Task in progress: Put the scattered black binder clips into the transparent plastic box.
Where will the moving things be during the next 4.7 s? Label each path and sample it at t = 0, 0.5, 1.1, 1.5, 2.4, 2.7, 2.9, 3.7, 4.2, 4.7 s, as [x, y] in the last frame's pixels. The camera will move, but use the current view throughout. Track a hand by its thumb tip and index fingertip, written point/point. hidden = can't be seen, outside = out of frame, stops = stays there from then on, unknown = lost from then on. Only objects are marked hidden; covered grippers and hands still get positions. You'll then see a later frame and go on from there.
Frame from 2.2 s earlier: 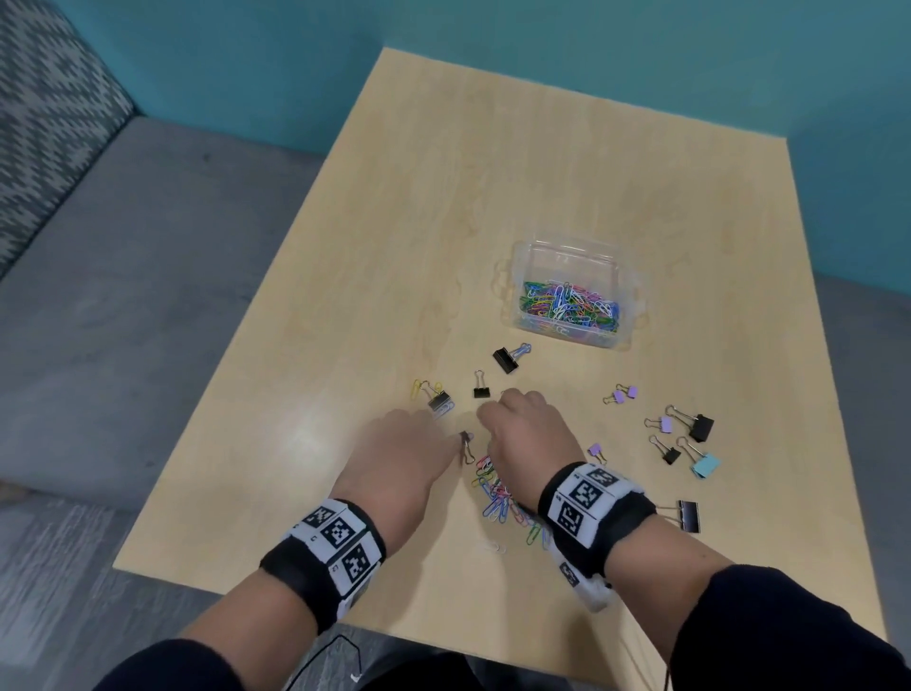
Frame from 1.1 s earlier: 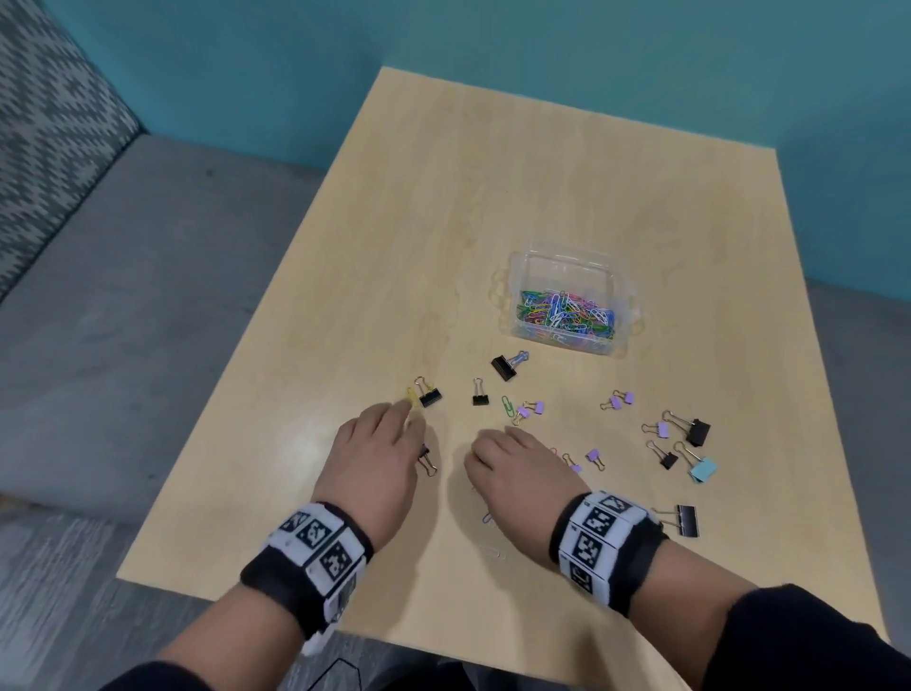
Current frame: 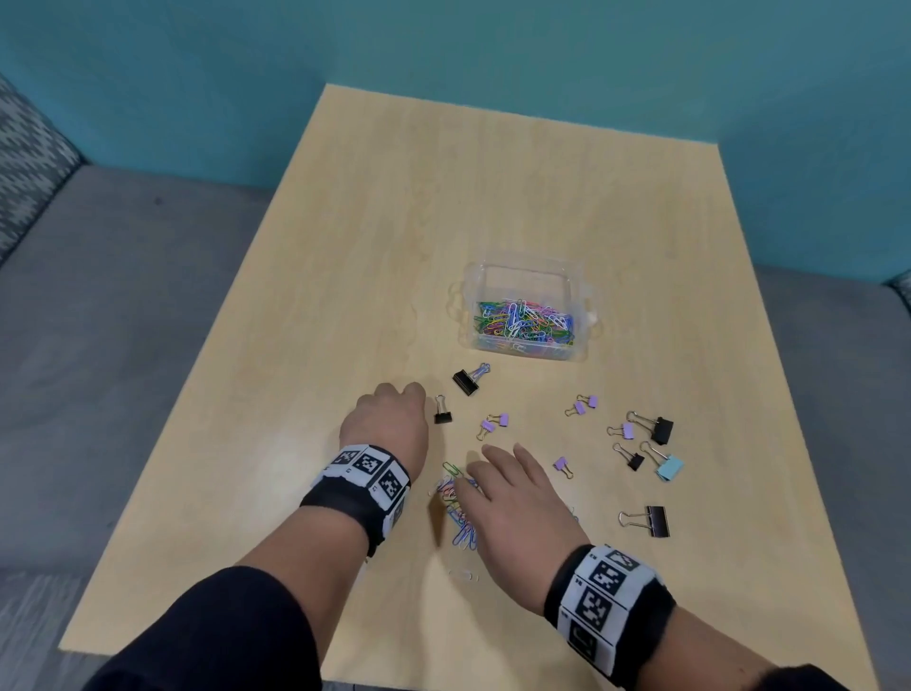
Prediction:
large black binder clip: [465, 382] [465, 382] [449, 379] [437, 376] [391, 377] stops
small black binder clip: [443, 415] [443, 415] [445, 414] [446, 413] [410, 405] stops
bunch of colored paper clips: [458, 506] [473, 510] [490, 514] [502, 517] [496, 517] [511, 523] [505, 519] [505, 519] [508, 491] [511, 488]
left hand: [401, 421]/[406, 404] [351, 398]/[331, 407] [476, 386]/[472, 369] [436, 384]/[439, 361] [440, 526]/[463, 493] [464, 503]/[493, 478] [436, 472]/[456, 446] [472, 561]/[468, 507] [484, 491]/[496, 476] [474, 487]/[483, 493]
right hand: [493, 532]/[467, 485] [442, 481]/[411, 430] [485, 519]/[470, 491] [532, 443]/[505, 419] [552, 570]/[516, 526] [588, 572]/[547, 513] [585, 516]/[555, 458] [551, 566]/[555, 515] [529, 504]/[515, 470] [566, 508]/[538, 494]

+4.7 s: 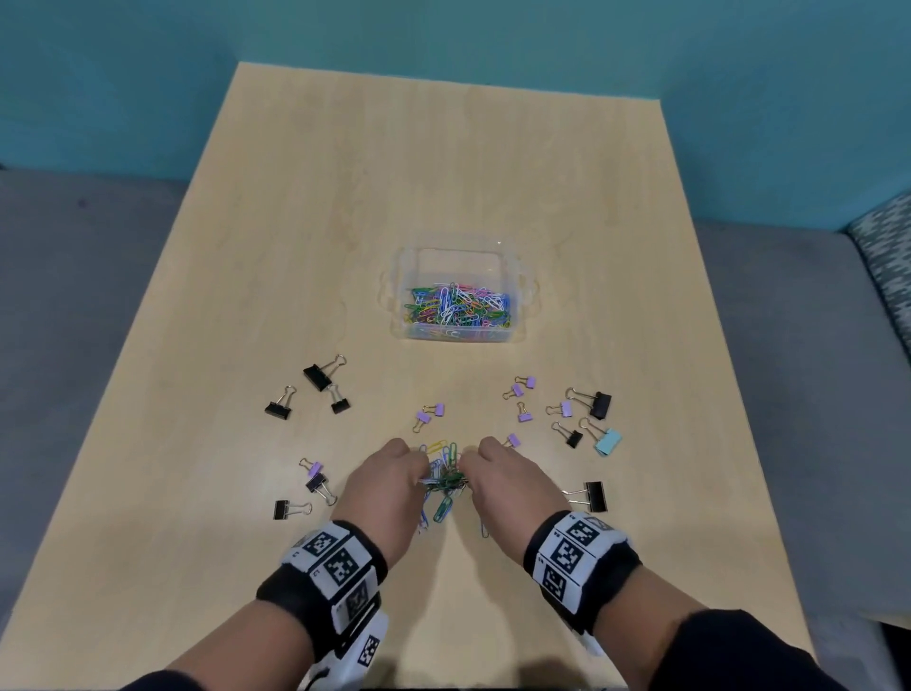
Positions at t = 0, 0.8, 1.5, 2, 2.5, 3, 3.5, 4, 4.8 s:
left hand: [409, 481]/[418, 486] [443, 282]/[445, 279] [426, 508]/[433, 442] [411, 485]/[425, 482] [403, 473]/[406, 483] [436, 284]/[438, 283] [395, 531]/[399, 469] [428, 474]/[432, 466] [409, 459]/[407, 467]
right hand: [502, 493]/[474, 481] [495, 294]/[488, 291] [473, 509]/[470, 446] [495, 486]/[466, 470] [494, 482]/[492, 490] [487, 290]/[492, 290] [514, 531]/[504, 468] [467, 472]/[458, 466] [493, 456]/[495, 460]

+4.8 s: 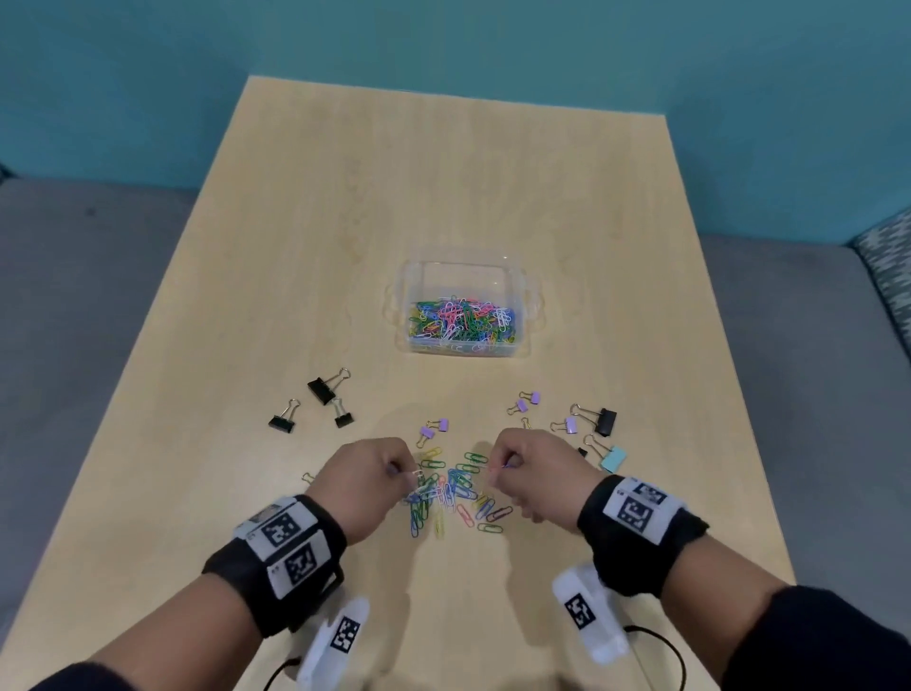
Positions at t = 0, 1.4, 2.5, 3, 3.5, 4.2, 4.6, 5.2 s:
left hand: [412, 476]/[410, 484] [365, 492]/[396, 466] [423, 486]/[427, 487] [417, 481]/[410, 490] [432, 310]/[427, 314] [441, 522]/[432, 474] [429, 484]/[436, 480] [405, 482]/[410, 488]
right hand: [497, 474]/[499, 478] [514, 530]/[480, 468] [468, 491]/[456, 482] [486, 499]/[484, 495] [490, 317]/[498, 322] [472, 519]/[465, 471] [478, 488]/[462, 480] [507, 480]/[492, 480]

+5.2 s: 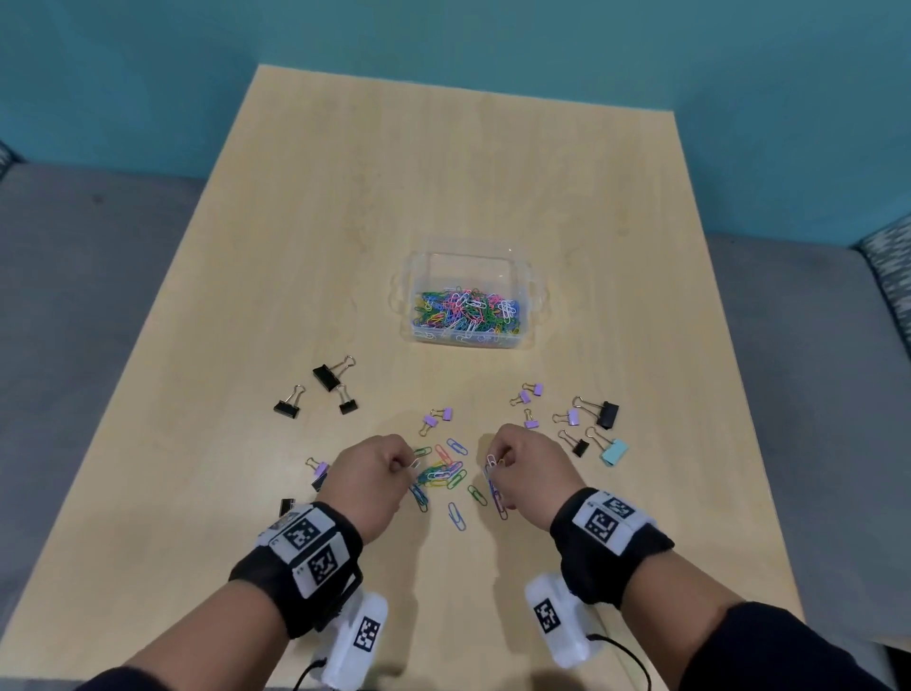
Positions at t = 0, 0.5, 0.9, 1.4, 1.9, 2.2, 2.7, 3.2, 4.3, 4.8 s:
bunch of colored paper clips: [448, 476] [448, 476] [448, 476] [453, 480] [455, 459] [454, 456] [449, 459] [449, 459] [455, 464] [456, 463]
left hand: [408, 469]/[412, 474] [447, 296]/[449, 279] [422, 483]/[419, 446] [434, 488]/[443, 438] [436, 458]/[430, 461] [427, 451]/[423, 460] [433, 361]/[435, 365] [419, 388]/[420, 388] [426, 465]/[421, 465] [426, 377]/[411, 383]
right hand: [509, 470]/[494, 469] [498, 304]/[491, 287] [497, 489]/[494, 468] [468, 525]/[467, 490] [487, 466]/[474, 466] [493, 462]/[490, 464] [515, 391]/[513, 394] [519, 399]/[508, 394] [483, 462]/[482, 463] [509, 381]/[516, 387]

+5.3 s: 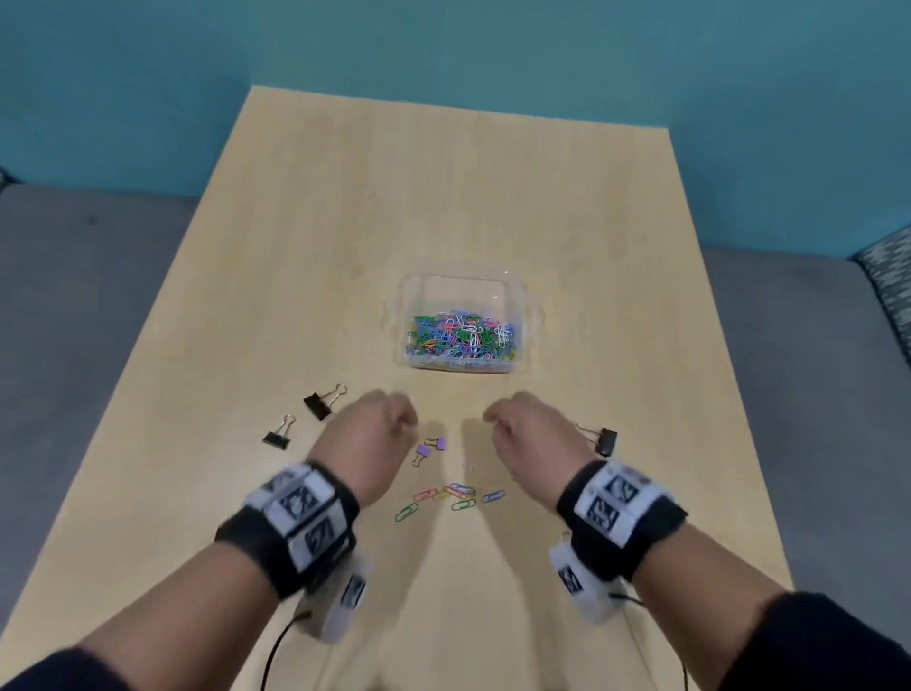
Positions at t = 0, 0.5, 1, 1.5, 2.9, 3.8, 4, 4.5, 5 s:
left hand: [410, 427]/[412, 425] [410, 529]/[420, 503] [436, 505]/[438, 497] [422, 505]/[433, 504] [406, 545]/[447, 500] [410, 537]/[415, 533] [416, 534]/[417, 537] [408, 546]/[421, 546] [407, 501]/[413, 508]
right hand: [507, 427]/[487, 423] [514, 532]/[485, 497] [465, 510]/[461, 502] [482, 509]/[464, 506] [516, 358]/[507, 348] [504, 519]/[489, 517] [512, 515]/[493, 514] [492, 481]/[487, 481] [489, 508]/[472, 503]

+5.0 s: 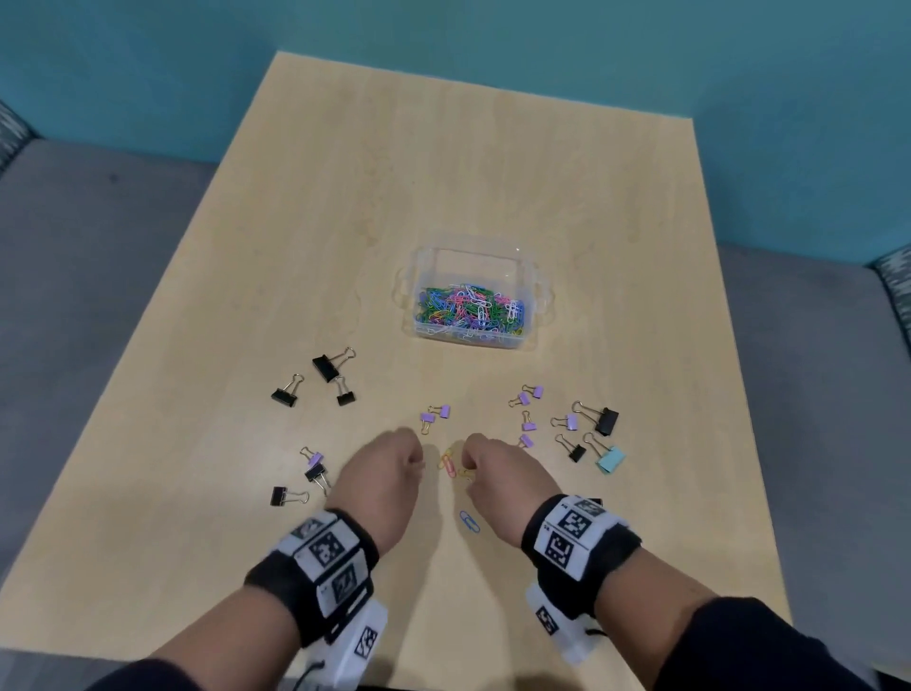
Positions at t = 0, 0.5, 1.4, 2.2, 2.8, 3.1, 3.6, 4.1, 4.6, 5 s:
black binder clip: [280, 496] [280, 496] [280, 496] [280, 496] [280, 496] [280, 496] [280, 496] [280, 496] [280, 495] [274, 470]
left hand: [408, 461]/[414, 469] [441, 307]/[450, 301] [438, 470]/[451, 454] [414, 455]/[427, 454] [403, 343]/[414, 338] [404, 333]/[415, 328] [466, 277]/[473, 270] [242, 403]/[240, 396] [286, 492]/[270, 499] [263, 482]/[265, 478]
right hand: [487, 475]/[471, 469] [485, 498]/[460, 477] [478, 530]/[473, 519] [475, 515]/[459, 524] [462, 479]/[447, 473] [451, 418]/[441, 408] [459, 445]/[446, 414] [443, 435]/[435, 429] [478, 330]/[475, 336] [447, 385]/[441, 353]

